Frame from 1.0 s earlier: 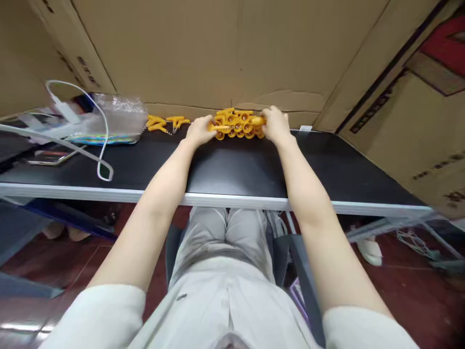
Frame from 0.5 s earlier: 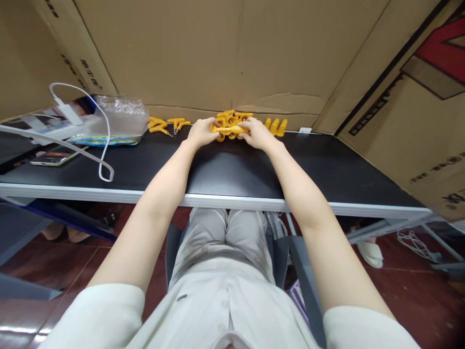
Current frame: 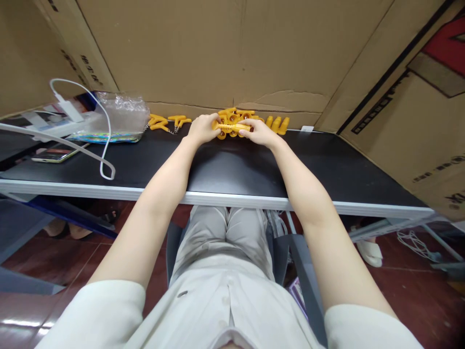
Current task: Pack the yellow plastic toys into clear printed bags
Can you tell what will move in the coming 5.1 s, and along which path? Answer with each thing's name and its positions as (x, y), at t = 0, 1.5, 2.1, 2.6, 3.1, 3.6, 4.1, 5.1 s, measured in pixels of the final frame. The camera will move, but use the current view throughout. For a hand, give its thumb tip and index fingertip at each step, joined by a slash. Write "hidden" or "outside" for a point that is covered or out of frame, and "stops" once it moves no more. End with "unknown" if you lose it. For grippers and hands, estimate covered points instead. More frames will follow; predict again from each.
yellow T-shaped corkscrew handle: (222, 126) (221, 122) (222, 122) (223, 122) (222, 123) (222, 122) (222, 122) (240, 88)
yellow plastic corkscrew sleeve: (243, 128) (242, 122) (242, 121) (244, 122) (242, 122) (241, 121) (242, 122) (257, 92)
left hand: (217, 131)/(221, 124) (216, 128)/(220, 119) (217, 128)/(220, 119) (221, 128)/(224, 117) (222, 128)/(221, 118) (222, 128)/(220, 119) (222, 128)/(221, 118) (206, 123)/(202, 100)
right hand: (234, 132)/(235, 129) (243, 103)/(243, 126) (237, 119)/(243, 120) (245, 103)/(244, 127) (245, 105)/(242, 127) (240, 123)/(244, 120) (240, 113)/(245, 123) (237, 94)/(244, 86)

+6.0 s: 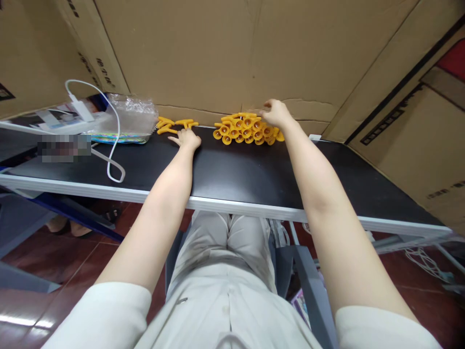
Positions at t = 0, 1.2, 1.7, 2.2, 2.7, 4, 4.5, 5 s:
yellow T-shaped corkscrew handle: (185, 123) (204, 139) (206, 132) (213, 122) (227, 131) (231, 131) stops
yellow plastic corkscrew sleeve: (280, 136) (286, 145) (284, 146) (290, 135) (261, 131) (252, 134) stops
left hand: (197, 138)/(192, 130) (208, 117)/(208, 118) (211, 137)/(206, 135) (215, 129)/(214, 121) (222, 136)/(227, 128) (227, 138)/(230, 128) (226, 137)/(228, 127) (226, 134)/(230, 124)
right hand: (256, 114)/(260, 104) (287, 138)/(291, 134) (285, 140)/(291, 131) (286, 144)/(289, 133) (260, 131)/(258, 127) (248, 140)/(245, 131) (248, 140)/(249, 124) (251, 118)/(253, 137)

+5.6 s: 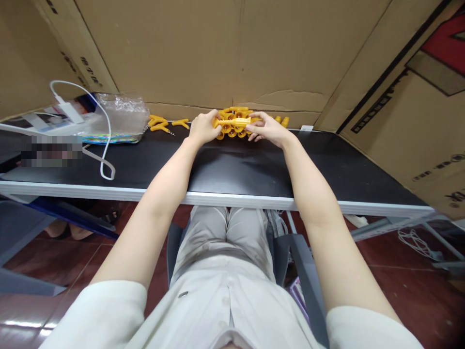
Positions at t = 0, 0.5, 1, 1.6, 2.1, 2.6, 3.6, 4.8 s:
yellow T-shaped corkscrew handle: (222, 122) (224, 123) (223, 123) (223, 123) (224, 122) (225, 123) (224, 123) (254, 79)
yellow plastic corkscrew sleeve: (243, 121) (245, 123) (243, 123) (243, 122) (244, 122) (245, 125) (243, 124) (260, 96)
left hand: (217, 128)/(220, 118) (220, 129)/(222, 120) (219, 130)/(222, 118) (222, 128)/(222, 118) (223, 128)/(224, 116) (224, 129)/(225, 117) (224, 129)/(223, 118) (193, 134)/(185, 129)
right hand: (240, 117)/(244, 120) (250, 103)/(243, 129) (246, 111)/(244, 121) (242, 127)/(244, 114) (243, 106)/(243, 125) (258, 100)/(244, 129) (243, 123)/(248, 123) (251, 101)/(252, 87)

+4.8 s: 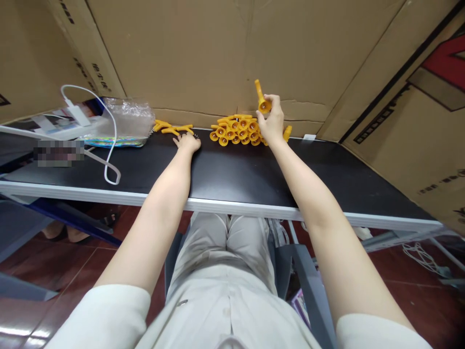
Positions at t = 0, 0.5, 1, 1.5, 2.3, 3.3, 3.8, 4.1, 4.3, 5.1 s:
yellow T-shaped corkscrew handle: (259, 89) (238, 103) (236, 110) (238, 114) stops
yellow plastic corkscrew sleeve: (264, 106) (235, 111) (233, 115) (236, 117) stops
yellow T-shaped corkscrew handle: (185, 128) (185, 128) (192, 129) (198, 133) (198, 136) (201, 126) (206, 122) (209, 121) (210, 124) (219, 129)
yellow plastic corkscrew sleeve: (288, 133) (288, 133) (288, 133) (283, 136) (275, 132) hidden hidden (281, 132) (283, 122) (262, 127)
left hand: (197, 140)/(189, 135) (202, 138)/(203, 137) (198, 139)/(200, 136) (201, 132)/(203, 130) (199, 142)/(198, 136) (198, 135)/(199, 127) (204, 129)/(205, 126) (207, 128)/(207, 121) (209, 131)/(209, 120) (216, 134)/(218, 124)
right hand: (256, 110)/(257, 97) (237, 119)/(229, 109) (231, 122)/(227, 113) (276, 123)/(276, 121) (273, 130)/(272, 125) unknown

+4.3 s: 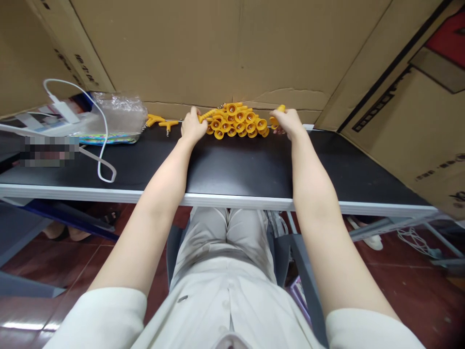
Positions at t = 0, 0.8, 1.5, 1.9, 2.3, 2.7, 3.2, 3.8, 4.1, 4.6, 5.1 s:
yellow T-shaped corkscrew handle: (205, 116) (214, 121) (218, 122) (220, 122) (218, 121) (221, 120) (219, 119) stops
yellow plastic corkscrew sleeve: (280, 111) (258, 117) (238, 120) (241, 124) (239, 121) (243, 118) (240, 118) (239, 116) (240, 113) (236, 114) (237, 115)
left hand: (204, 124)/(203, 112) (211, 127)/(213, 117) (217, 127)/(219, 119) (216, 128)/(219, 119) (214, 127)/(216, 119) (217, 125)/(220, 115) (215, 126)/(217, 116) (214, 125)/(216, 113) (215, 122)/(218, 109) (214, 122)/(217, 110) (218, 122)/(218, 110)
right hand: (270, 115)/(270, 119) (253, 125)/(256, 117) (235, 126)/(235, 118) (233, 132)/(232, 123) (235, 132)/(236, 117) (244, 100)/(243, 122) (239, 110)/(244, 119) (242, 98)/(240, 121) (247, 92)/(238, 118) (234, 109)/(240, 113) (237, 101)/(241, 118)

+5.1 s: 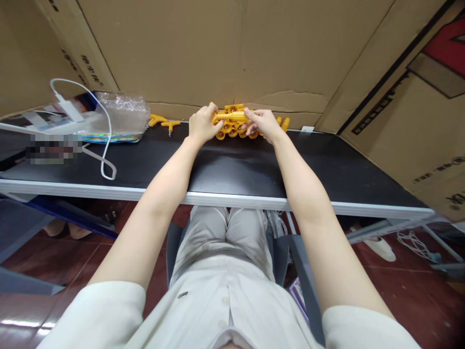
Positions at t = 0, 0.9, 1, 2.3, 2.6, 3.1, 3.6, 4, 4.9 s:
yellow T-shaped corkscrew handle: (219, 116) (219, 117) (219, 117) (219, 113) (224, 110) (240, 102) (251, 102) (244, 96) (239, 102)
yellow plastic corkscrew sleeve: (238, 116) (240, 116) (240, 116) (241, 114) (246, 113) (264, 102) (263, 106) (254, 100) (246, 109)
yellow T-shaped corkscrew handle: (171, 124) (171, 124) (171, 124) (171, 124) (171, 124) (171, 123) (185, 124) stops
left hand: (219, 122)/(220, 111) (219, 123)/(219, 113) (219, 123)/(219, 113) (222, 120)/(220, 107) (233, 127)/(227, 102) (189, 133)/(176, 127) (198, 134)/(192, 130) (200, 135)/(195, 131) (198, 133)/(198, 128)
right hand: (238, 103)/(243, 119) (235, 117)/(241, 113) (235, 117)/(241, 113) (239, 98)/(241, 111) (246, 104)/(246, 109) (269, 88)/(264, 94) (248, 108)/(251, 97) (243, 105)/(246, 94) unknown

